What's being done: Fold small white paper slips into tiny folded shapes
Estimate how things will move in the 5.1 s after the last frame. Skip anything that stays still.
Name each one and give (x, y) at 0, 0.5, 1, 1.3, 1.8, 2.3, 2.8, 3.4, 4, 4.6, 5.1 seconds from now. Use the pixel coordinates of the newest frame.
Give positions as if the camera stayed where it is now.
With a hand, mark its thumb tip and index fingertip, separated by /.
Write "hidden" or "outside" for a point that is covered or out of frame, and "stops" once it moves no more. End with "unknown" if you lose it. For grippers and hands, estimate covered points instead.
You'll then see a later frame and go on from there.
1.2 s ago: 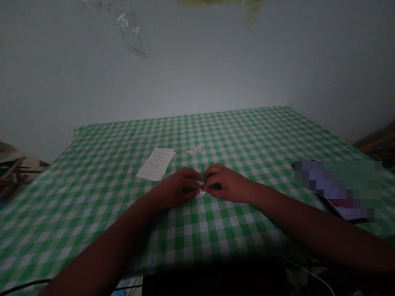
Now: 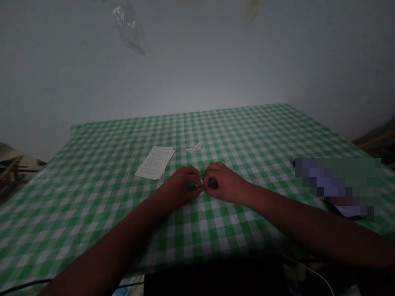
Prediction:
left hand: (202, 191)/(203, 189) (202, 191)/(204, 188) (203, 194)/(204, 190) (198, 190)/(204, 188) (198, 189)/(202, 191) (198, 187)/(202, 191) (193, 186)/(203, 186) (197, 188)/(204, 188) (198, 188)/(204, 188) (198, 189)/(203, 187) (200, 191)/(203, 187)
right hand: (206, 188)/(205, 187) (207, 187)/(206, 186) (209, 186)/(206, 187) (208, 188)/(207, 189) (206, 187)/(208, 186) (209, 179)/(207, 180) (206, 186)/(207, 188) (204, 189)/(206, 185) (206, 183)/(207, 183) (206, 186)/(206, 187) (205, 180)/(207, 178)

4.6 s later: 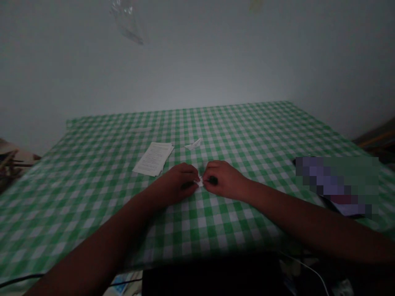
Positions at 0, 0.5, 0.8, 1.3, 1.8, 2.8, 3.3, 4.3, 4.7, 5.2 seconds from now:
small folded white paper slip: (199, 182) (200, 182) (199, 183) (200, 178) (199, 177) (200, 178) (201, 179) (199, 174) stops
left hand: (196, 186)/(202, 184) (198, 188)/(202, 184) (198, 189)/(202, 183) (197, 185)/(199, 182) (197, 181)/(198, 177) (199, 180)/(199, 182) (199, 180)/(198, 185) (192, 171)/(194, 172) (191, 175)/(199, 174) (194, 179)/(193, 179)
right hand: (205, 183)/(205, 184) (203, 177)/(206, 175) (203, 180)/(201, 153) (204, 194)/(200, 172) (204, 177)/(205, 180) (202, 181)/(204, 182) (203, 180)/(206, 184) (207, 175)/(208, 176) stops

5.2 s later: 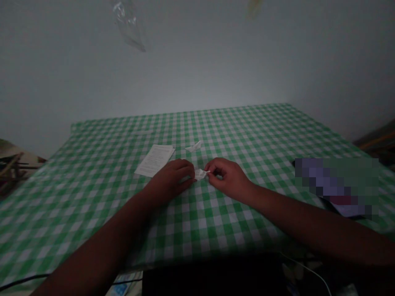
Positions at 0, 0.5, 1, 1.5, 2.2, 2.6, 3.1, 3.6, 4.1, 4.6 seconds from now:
right hand: (208, 175)/(210, 177) (205, 183)/(197, 178) (204, 182)/(201, 182) (203, 179)/(204, 177) (206, 178)/(205, 174) (206, 177)/(203, 175) (210, 184)/(199, 182) (213, 183)/(198, 181) (213, 184)/(200, 176) (212, 186)/(200, 178)

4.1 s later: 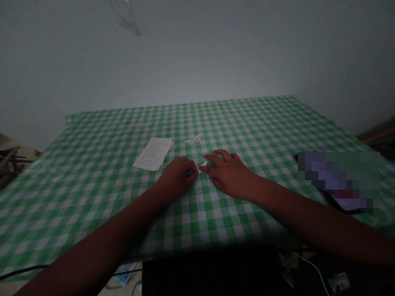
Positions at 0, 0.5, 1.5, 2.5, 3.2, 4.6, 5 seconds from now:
left hand: (197, 173)/(197, 175) (196, 172)/(196, 172) (201, 178)/(204, 175) (197, 185)/(206, 171) (200, 180)/(203, 175) (202, 179)/(201, 175) (200, 176)/(200, 175)
right hand: (213, 177)/(200, 169) (212, 179)/(200, 171) (207, 172)/(205, 167) (205, 171)/(206, 167) (204, 180)/(205, 165) (205, 179)/(205, 173) (205, 176)/(205, 173)

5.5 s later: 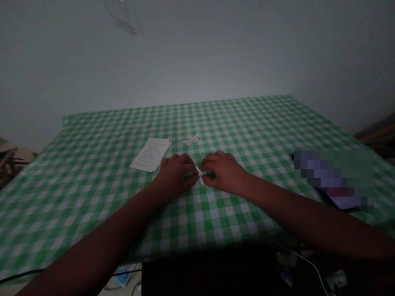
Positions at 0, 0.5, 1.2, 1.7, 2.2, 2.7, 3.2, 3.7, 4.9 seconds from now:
small folded white paper slip: (200, 173) (200, 173) (201, 174) (201, 172) (201, 177) (201, 174) (201, 175) (197, 176) (204, 160)
small folded white paper slip: (192, 140) (192, 140) (192, 140) (192, 140) (192, 140) (192, 140) (192, 140) (192, 140) (188, 155)
left hand: (197, 177)/(197, 176) (197, 177)/(199, 176) (199, 182)/(201, 173) (196, 183)/(203, 169) (193, 182)/(198, 179) (198, 182)/(200, 180) (194, 177)/(200, 175) (185, 159)/(186, 149) (184, 160)/(184, 160)
right hand: (203, 178)/(202, 173) (203, 173)/(203, 173) (204, 171)/(204, 172) (205, 166)/(200, 164) (205, 175)/(205, 170) (208, 172)/(208, 171) (207, 168)/(204, 169) (201, 180)/(200, 176) (204, 160)/(207, 163)

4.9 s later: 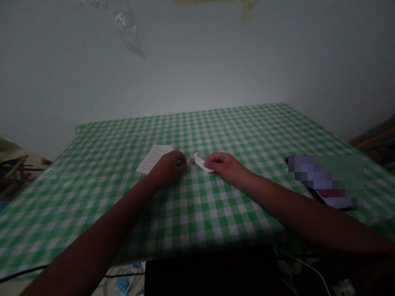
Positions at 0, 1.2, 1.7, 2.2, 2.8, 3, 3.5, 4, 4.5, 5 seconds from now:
small folded white paper slip: (189, 160) (193, 165) (194, 167) (197, 167) (195, 165) (194, 166) (196, 167) stops
left hand: (185, 165)/(186, 165) (190, 170)/(196, 163) (195, 173)/(194, 164) (191, 176)/(193, 175) (197, 172)/(198, 165) stops

